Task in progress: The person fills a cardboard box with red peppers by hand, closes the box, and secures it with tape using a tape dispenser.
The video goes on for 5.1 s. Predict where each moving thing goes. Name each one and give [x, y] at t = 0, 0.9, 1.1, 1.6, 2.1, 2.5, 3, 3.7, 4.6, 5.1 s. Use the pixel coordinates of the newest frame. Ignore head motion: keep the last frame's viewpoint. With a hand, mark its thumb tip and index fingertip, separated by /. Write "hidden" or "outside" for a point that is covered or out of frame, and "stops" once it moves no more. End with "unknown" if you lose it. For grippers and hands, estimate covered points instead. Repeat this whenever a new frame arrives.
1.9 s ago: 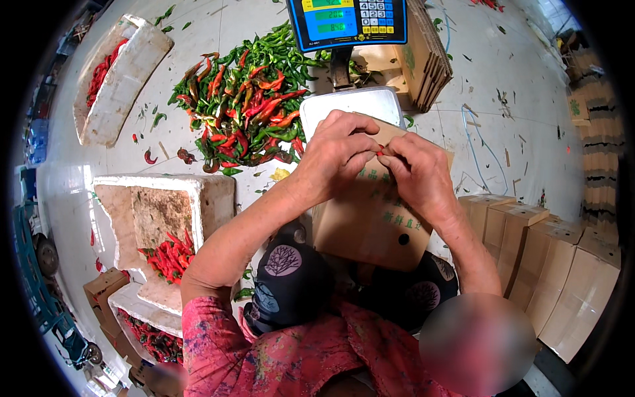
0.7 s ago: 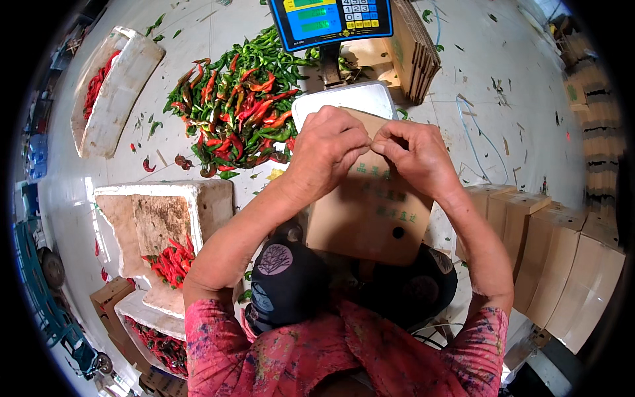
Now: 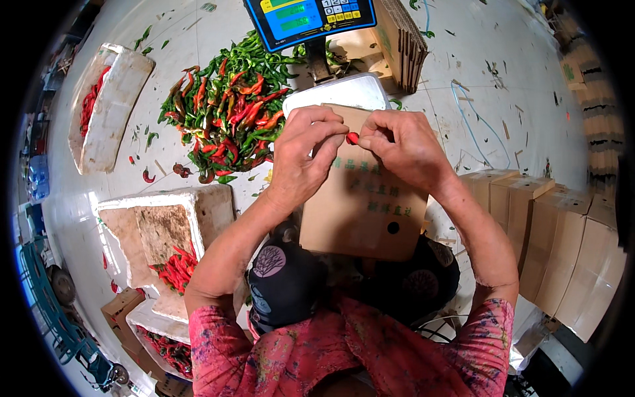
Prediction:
left hand: [338, 141]/[343, 131] [341, 144]/[348, 135] [335, 141]/[344, 131] [336, 140]/[343, 129] [336, 142]/[343, 131] [337, 143]/[344, 132] [338, 143]/[344, 131] [337, 141]/[343, 129] [337, 136]/[343, 112] [337, 139]/[345, 114]
right hand: [364, 137]/[373, 141] [373, 137]/[375, 142] [373, 138]/[379, 144] [360, 142]/[368, 139] [370, 152]/[376, 147] [371, 158]/[374, 148] [356, 143]/[359, 135] [363, 139]/[364, 138] stops

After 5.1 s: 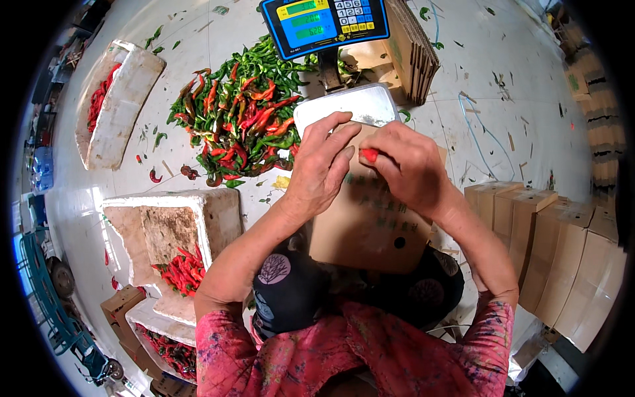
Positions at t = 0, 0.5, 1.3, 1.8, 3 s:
red chili pepper: [369, 155] [359, 169] [372, 157] [371, 169] [438, 52]
left hand: [348, 151]/[356, 127] [343, 154]/[351, 129] [350, 151]/[357, 128] [348, 152]/[355, 129] [348, 160]/[352, 139]
right hand: [376, 153]/[371, 150] [369, 162]/[363, 161] [379, 155]/[376, 157] [377, 159]/[377, 165] [457, 143]/[459, 128]

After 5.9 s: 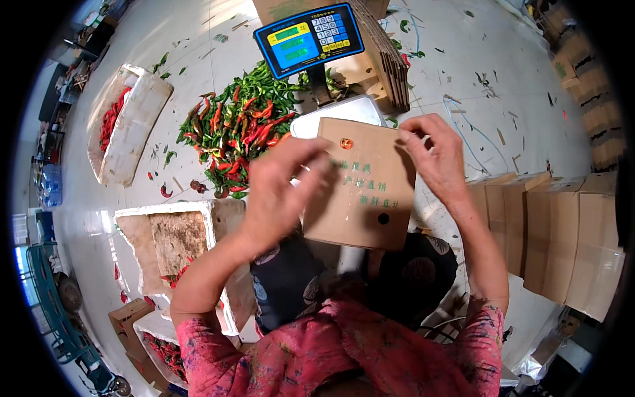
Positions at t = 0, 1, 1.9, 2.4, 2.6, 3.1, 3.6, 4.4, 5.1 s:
cardboard box with green print: [361, 184] [345, 192] [350, 195] [353, 198] [351, 197] [371, 188] [359, 201] [351, 180] [346, 190]
yellow tape dispenser: [426, 238] [426, 238] [426, 238] [426, 238] [426, 238] [426, 238] [426, 238] [426, 238] [450, 196]
left hand: [329, 170]/[333, 156] [326, 190]/[319, 102] [291, 144]/[288, 113] [305, 130]/[323, 132] [316, 130]/[334, 135] [331, 126]/[345, 132] [320, 139]/[331, 141] [294, 158]/[300, 163] [304, 141]/[306, 137]
right hand: [403, 134]/[405, 128] [414, 127]/[391, 137] [420, 144]/[396, 150] [391, 150]/[369, 153] [397, 152]/[374, 155] [434, 137]/[411, 137] [425, 145]/[401, 145] [436, 223]/[440, 219] [439, 209]/[452, 204]

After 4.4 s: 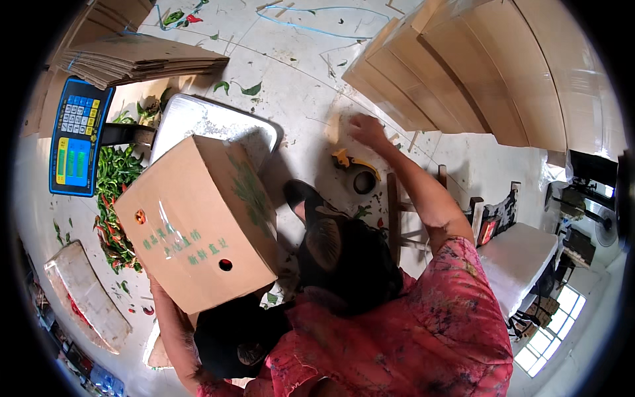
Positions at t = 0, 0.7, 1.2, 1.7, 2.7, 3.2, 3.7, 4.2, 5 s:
cardboard box with green print: [198, 220] [213, 221] [220, 205] [220, 205] [220, 205] [220, 205] [224, 193] [210, 213] [196, 236]
yellow tape dispenser: [355, 171] [325, 112] [203, 189] [190, 259] [183, 268] [177, 272] [172, 275] [172, 274] [244, 224]
left hand: [146, 260]/[162, 242] [145, 226]/[150, 211] [104, 274]/[121, 231] [143, 267]/[151, 263] [144, 263]/[150, 264] [174, 237]/[179, 235] [185, 228]/[177, 219] [132, 220]/[142, 194] [132, 222]/[119, 205]
right hand: [347, 136]/[350, 127] [326, 134]/[338, 114] [245, 222]/[236, 135] [245, 251]/[191, 232] [230, 269]/[177, 230] [221, 267]/[166, 238] [219, 259]/[162, 231] [217, 264]/[169, 236] [319, 200]/[252, 171]

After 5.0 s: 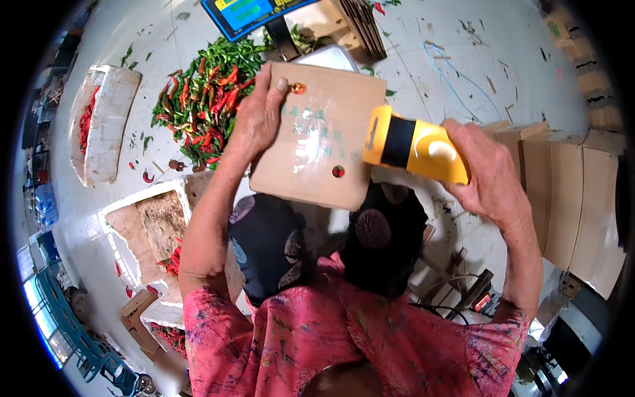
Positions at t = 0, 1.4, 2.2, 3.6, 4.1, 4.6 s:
cardboard box with green print: [317, 136] [280, 133] [239, 129] [295, 126] [296, 130] [336, 134]
yellow tape dispenser: [414, 146] [322, 138] [190, 123] [389, 136] [379, 142] [424, 133]
left hand: [282, 81]/[267, 63] [207, 88]/[218, 102] [175, 133]/[177, 119] [233, 114]/[238, 112] [228, 119]/[239, 123] [262, 114]/[283, 121]
right hand: [449, 172]/[444, 126] [346, 160]/[354, 123] [217, 138]/[213, 104] [411, 154]/[410, 124] [385, 150]/[387, 130] [431, 140]/[438, 118]

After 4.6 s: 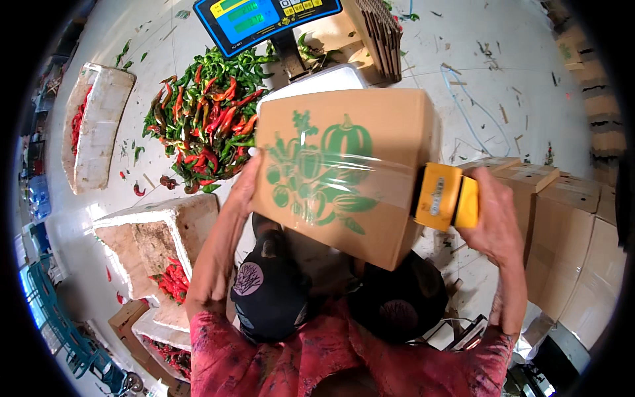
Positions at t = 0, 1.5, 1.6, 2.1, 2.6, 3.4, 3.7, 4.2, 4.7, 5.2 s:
cardboard box with green print: [342, 174] [347, 159] [345, 160] [314, 157] [332, 160] [320, 164] [317, 161] [311, 160] [314, 159] [307, 162]
yellow tape dispenser: [446, 198] [442, 200] [441, 202] [406, 194] [320, 171] [420, 206] [413, 207] [409, 212] [405, 202] [399, 206]
left hand: [260, 146]/[282, 152] [326, 81]/[323, 66] [325, 80]/[322, 66] [269, 138]/[291, 147] [234, 139]/[262, 141] [268, 113]/[253, 88] [266, 111]/[252, 86] [258, 111]/[246, 91] [260, 111]/[247, 91] [261, 108]/[251, 88]
right hand: [452, 206]/[464, 183] [452, 221]/[468, 200] [447, 219]/[462, 198] [406, 206]/[420, 180] [349, 192]/[353, 169] [438, 225]/[442, 201] [420, 220]/[431, 198] [415, 224]/[421, 209] [380, 201]/[382, 198] [371, 212]/[373, 205]

